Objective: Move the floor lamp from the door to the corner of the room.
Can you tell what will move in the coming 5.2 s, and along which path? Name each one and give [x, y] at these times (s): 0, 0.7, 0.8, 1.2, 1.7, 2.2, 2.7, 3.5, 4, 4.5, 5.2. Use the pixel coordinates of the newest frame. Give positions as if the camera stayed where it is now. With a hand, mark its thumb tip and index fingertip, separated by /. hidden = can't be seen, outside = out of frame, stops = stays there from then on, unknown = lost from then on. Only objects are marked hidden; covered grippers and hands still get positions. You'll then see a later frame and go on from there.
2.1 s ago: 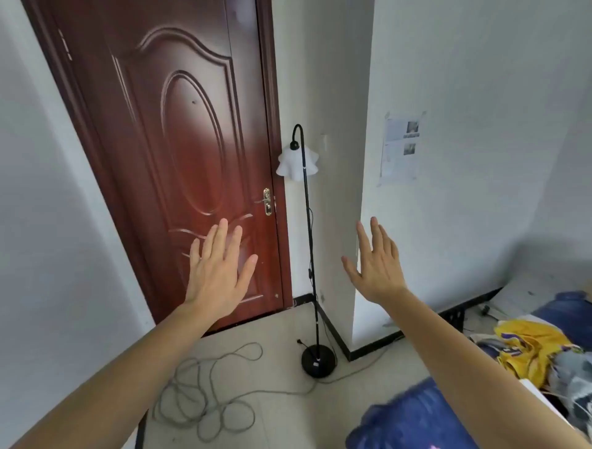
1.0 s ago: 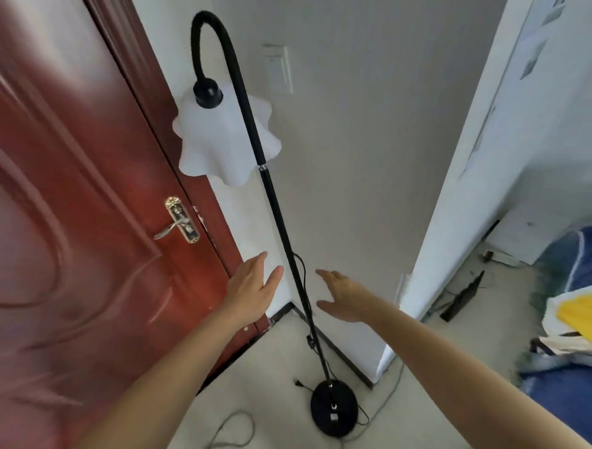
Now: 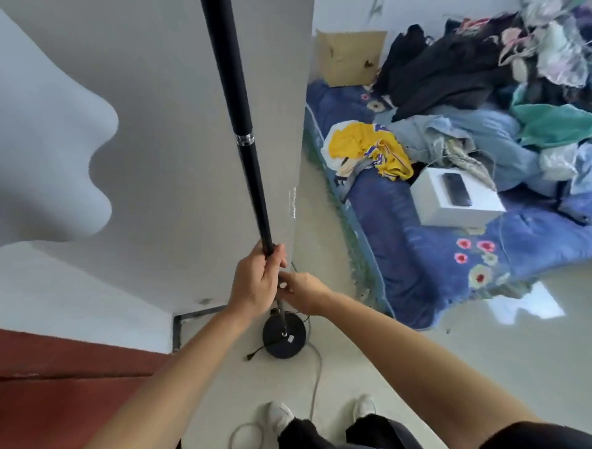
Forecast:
black floor lamp with white shade: [267, 243] [580, 234] outside outside outside outside outside outside outside outside outside
black lamp power cord: [276, 313] [414, 338] [450, 349] outside outside outside outside outside outside outside outside
left hand: [278, 246]/[282, 262] outside outside outside outside outside outside outside outside outside outside
right hand: [275, 290]/[272, 285] [502, 328]/[488, 315] [567, 343]/[546, 329] outside outside outside outside outside outside outside outside

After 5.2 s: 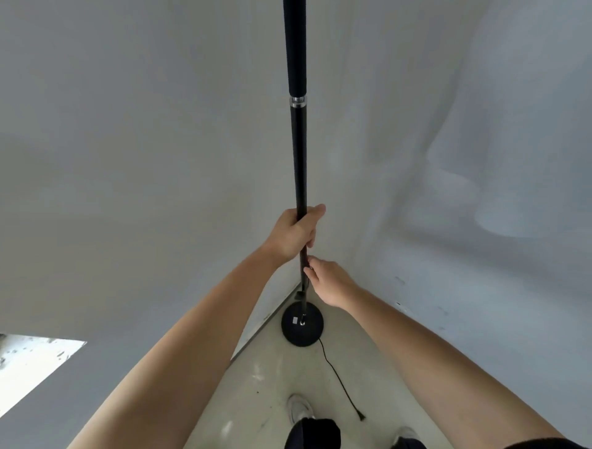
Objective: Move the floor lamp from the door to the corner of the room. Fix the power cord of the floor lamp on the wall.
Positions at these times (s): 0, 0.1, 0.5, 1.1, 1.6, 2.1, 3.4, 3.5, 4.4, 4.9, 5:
black floor lamp with white shade: [302, 211] [299, 211] [302, 216] [348, 271] stops
black lamp power cord: [300, 296] [302, 294] [345, 295] [380, 352] [437, 403] [463, 433] [449, 351] [439, 354] [395, 330] [383, 347] [379, 344]
left hand: [322, 209]/[305, 232] [317, 202]/[306, 234] [311, 202]/[311, 235] [367, 311]/[361, 336] [418, 353]/[423, 359] [421, 336]/[428, 347] [451, 350]/[445, 347] [441, 354]/[434, 353] [395, 334]/[393, 334] [384, 349]/[381, 344] [377, 340]/[370, 338]
right hand: [305, 267]/[305, 270] [307, 265]/[307, 269] [350, 304]/[345, 313] [377, 359]/[378, 379] [438, 426]/[429, 426] outside [485, 409]/[464, 418] [472, 403]/[455, 412] [422, 405]/[409, 412] [423, 420]/[420, 430] [432, 426]/[425, 433]

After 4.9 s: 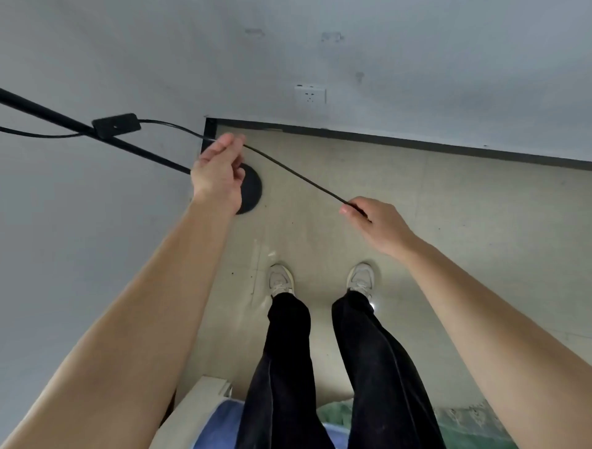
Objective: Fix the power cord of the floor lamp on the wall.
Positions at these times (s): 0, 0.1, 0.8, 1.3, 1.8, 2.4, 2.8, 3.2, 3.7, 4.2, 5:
black lamp power cord: [242, 144] [234, 143] [238, 109] [241, 87] [224, 89] [212, 82] [224, 71] [219, 63] [215, 58] [227, 53] [252, 41]
left hand: [244, 147]/[235, 141] [226, 139]/[218, 144] [257, 112]/[260, 115] [269, 81]/[273, 82] [242, 80]/[247, 84] [250, 69]/[253, 72] [252, 49]/[253, 48] [242, 37]/[244, 39] [239, 38]/[240, 40] [240, 39]/[244, 44] [302, 46]/[300, 50]
right hand: [344, 205]/[350, 218] [358, 204]/[358, 217] [335, 157]/[334, 165] [301, 105]/[302, 111] [304, 124]/[300, 129] [288, 90]/[290, 93] [275, 60]/[274, 59] [266, 32]/[267, 29] [274, 48]/[274, 52] [312, 77]/[310, 76] [346, 67]/[345, 75]

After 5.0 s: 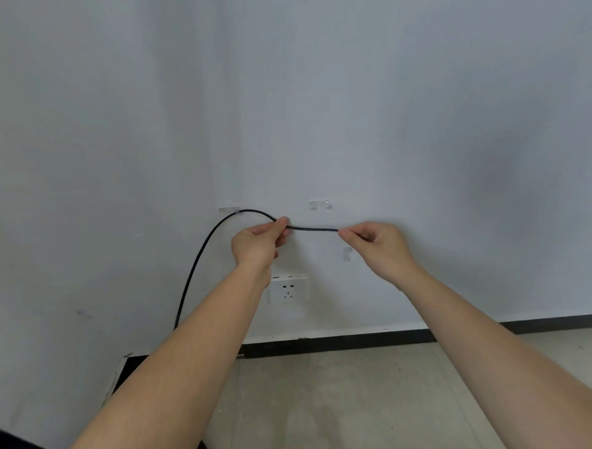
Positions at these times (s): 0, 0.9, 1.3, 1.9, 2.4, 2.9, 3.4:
black lamp power cord: [227, 218] [237, 212] [238, 211] [235, 212] [233, 211] stops
left hand: [286, 218]/[284, 224] [293, 202]/[292, 207] [312, 209]/[308, 212] [343, 227]/[340, 229] [340, 226]/[335, 229] [342, 229]/[336, 232] [328, 241]/[329, 245]
right hand: [342, 230]/[343, 237] [338, 228]/[339, 231] [345, 253]/[346, 251] [344, 284]/[337, 286] [359, 261]/[358, 264] [349, 264]/[350, 270] [334, 281]/[327, 273]

